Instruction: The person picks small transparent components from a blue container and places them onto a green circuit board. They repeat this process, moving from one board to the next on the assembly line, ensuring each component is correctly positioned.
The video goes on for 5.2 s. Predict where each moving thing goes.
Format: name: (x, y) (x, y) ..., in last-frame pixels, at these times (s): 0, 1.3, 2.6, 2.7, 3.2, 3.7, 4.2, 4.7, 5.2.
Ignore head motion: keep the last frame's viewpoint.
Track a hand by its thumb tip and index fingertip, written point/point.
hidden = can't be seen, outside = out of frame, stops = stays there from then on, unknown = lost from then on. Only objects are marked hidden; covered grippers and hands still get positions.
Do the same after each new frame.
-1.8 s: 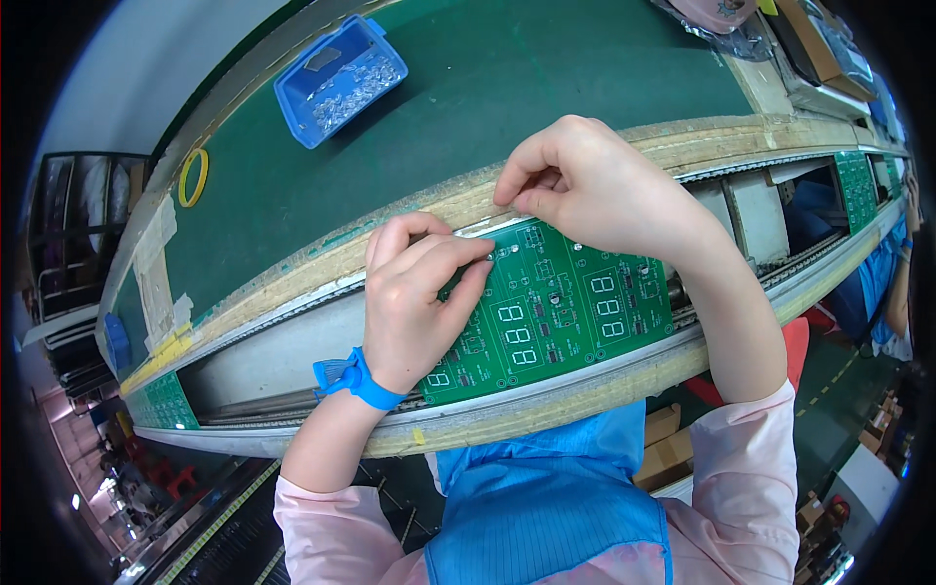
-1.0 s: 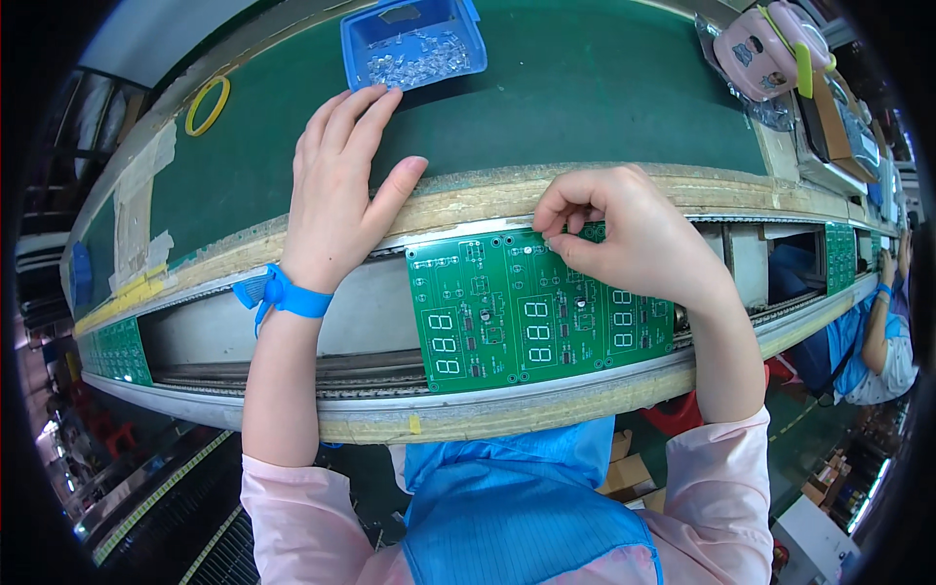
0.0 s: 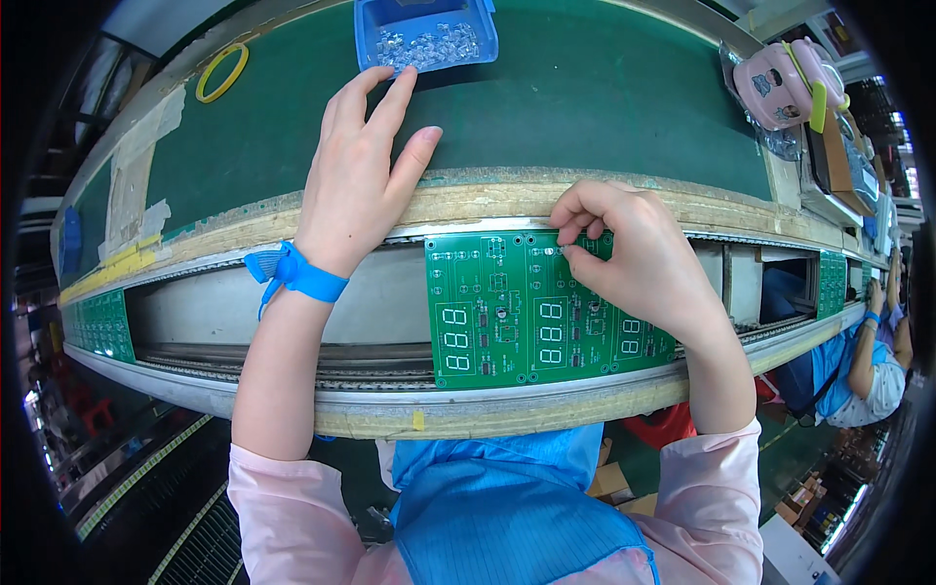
blue plastic bin: (426, 29) (426, 29) (426, 29) (426, 29) (427, 41) (406, 41) (393, 33) (514, 89) (520, 91)
left hand: (431, 132)/(412, 72) (428, 131)/(412, 66) (428, 133)/(407, 84) (429, 134)/(406, 86) (427, 134)/(402, 89) (414, 131)/(382, 90) (413, 134)/(402, 89) (467, 182)/(478, 145) (474, 188)/(482, 150)

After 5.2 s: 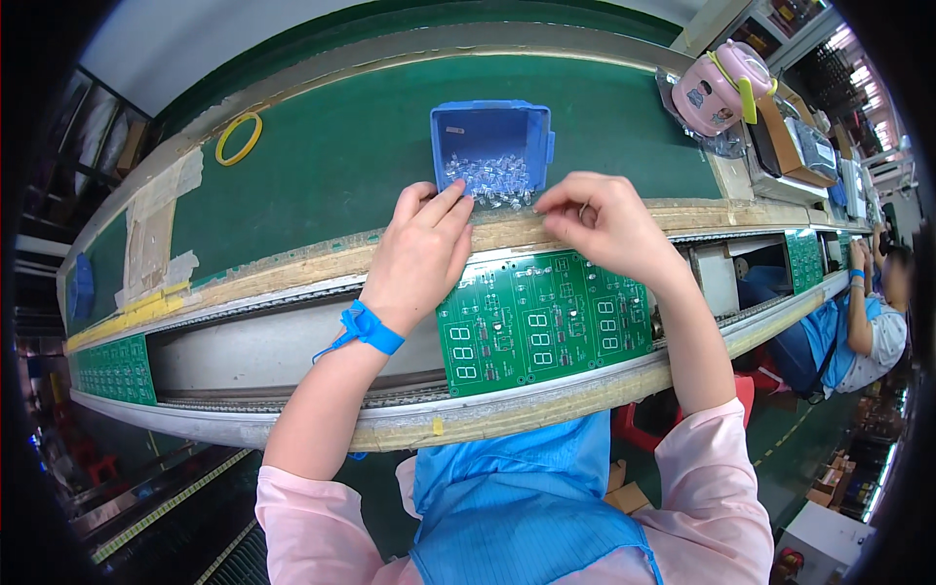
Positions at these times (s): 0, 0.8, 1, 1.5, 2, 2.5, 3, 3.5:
small clear LED: (538, 214) (531, 270) (529, 271) (532, 270) (532, 262) hidden hidden hidden
right hand: (551, 226)/(544, 216) (546, 270)/(529, 264) (545, 266)/(532, 262) (555, 259)/(538, 261) (551, 257)/(537, 251) (536, 260)/(530, 254) stops

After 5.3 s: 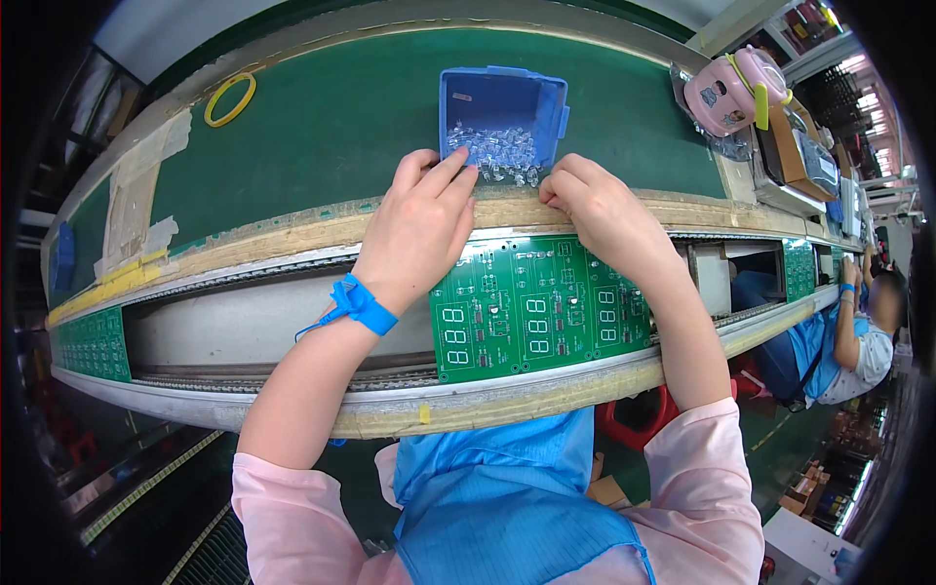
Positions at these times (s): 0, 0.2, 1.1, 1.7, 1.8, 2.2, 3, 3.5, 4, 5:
small clear LED: hidden (538, 173) (548, 250) (530, 248) (528, 251) (528, 251) (523, 252) (535, 254) (535, 254) hidden
small clear LED: hidden hidden hidden hidden hidden hidden hidden (535, 184) (546, 204) (544, 270)
right hand: (566, 208)/(554, 196) (575, 202)/(556, 181) (556, 256)/(544, 240) (541, 250)/(523, 227) (538, 252)/(519, 224) (539, 252)/(519, 223) (533, 256)/(515, 229) (547, 196)/(546, 180) (548, 207)/(546, 202) (555, 270)/(541, 260)

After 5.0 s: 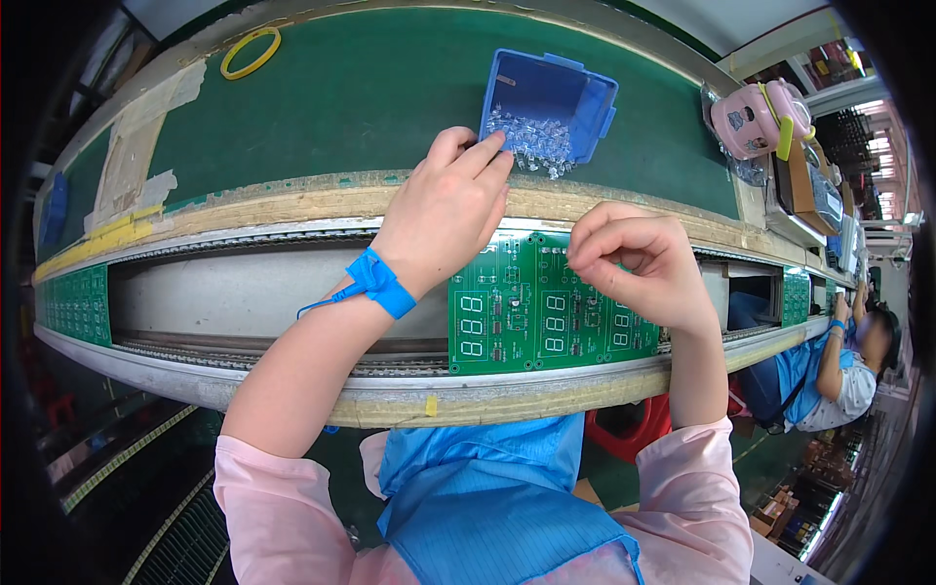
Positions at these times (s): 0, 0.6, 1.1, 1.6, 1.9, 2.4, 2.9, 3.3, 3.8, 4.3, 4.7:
green circuit board: (557, 301) (557, 301) (557, 301) (558, 301) (582, 301) (594, 300) stops
small clear LED: (572, 268) (550, 262) (548, 259) hidden hidden hidden hidden hidden hidden hidden hidden
small clear LED: hidden hidden hidden hidden hidden (545, 166) (555, 174) (573, 174) (558, 237) (552, 250) (556, 258)
right hand: (583, 269)/(571, 257) (564, 267)/(564, 254) (564, 266)/(565, 253) (531, 309)/(519, 280) (552, 301)/(539, 271) (564, 193)/(551, 179) (568, 181)/(561, 172) (581, 174)/(568, 160) (566, 238)/(560, 216) (560, 251)/(556, 229) (564, 261)/(563, 234)

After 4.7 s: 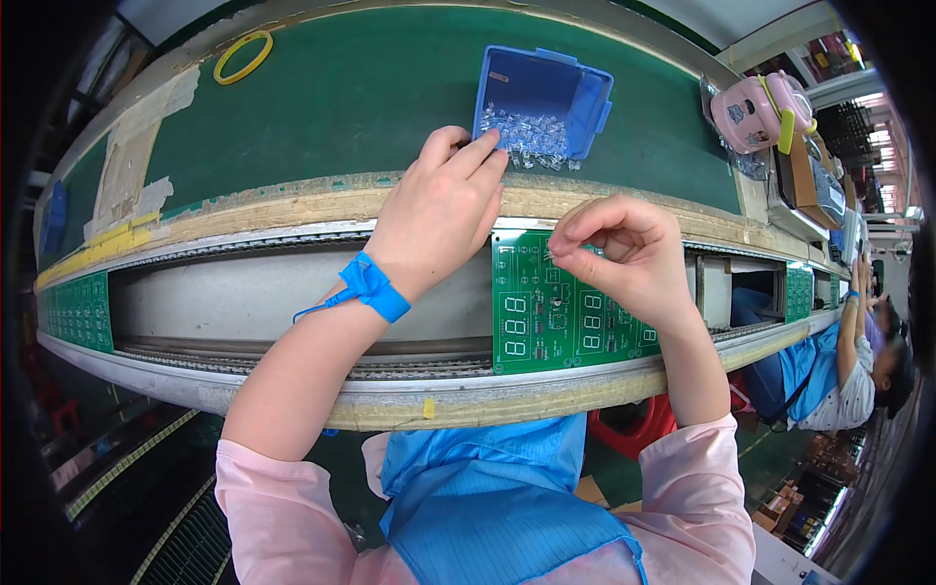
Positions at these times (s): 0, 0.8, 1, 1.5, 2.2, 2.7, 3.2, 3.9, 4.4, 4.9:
small clear LED: (553, 257) (541, 245) stops
small clear LED: hidden hidden hidden (571, 166) (575, 164) (576, 206) (537, 249) (537, 253) (530, 248) (526, 245)
right hand: (561, 261)/(560, 233) (554, 246)/(535, 221) (553, 247)/(533, 225) (550, 249)/(533, 227) (581, 168)/(592, 153) (583, 210)/(574, 198) (546, 249)/(536, 235) (548, 258)/(553, 246) (543, 250)/(534, 228) (538, 243)/(517, 226)

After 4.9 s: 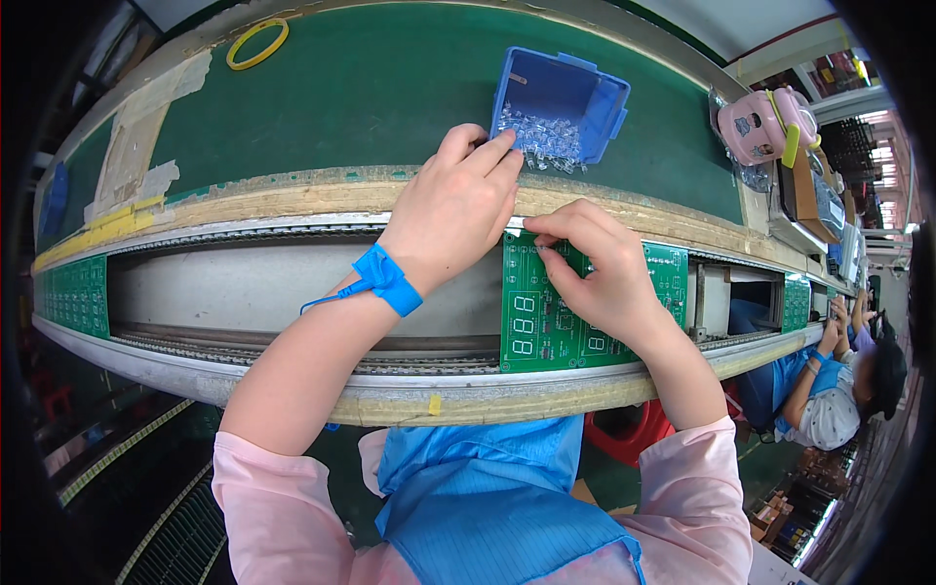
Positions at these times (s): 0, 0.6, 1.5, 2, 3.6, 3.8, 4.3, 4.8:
small clear LED: hidden hidden (573, 174) (582, 174) (554, 238) (545, 235) (528, 242) (526, 246)
right hand: (548, 244)/(529, 226) (552, 251)/(521, 218) (583, 187)/(581, 165) (592, 181)/(587, 168) (565, 240)/(575, 222) (555, 239)/(565, 217) (540, 243)/(539, 230) (543, 250)/(534, 237)

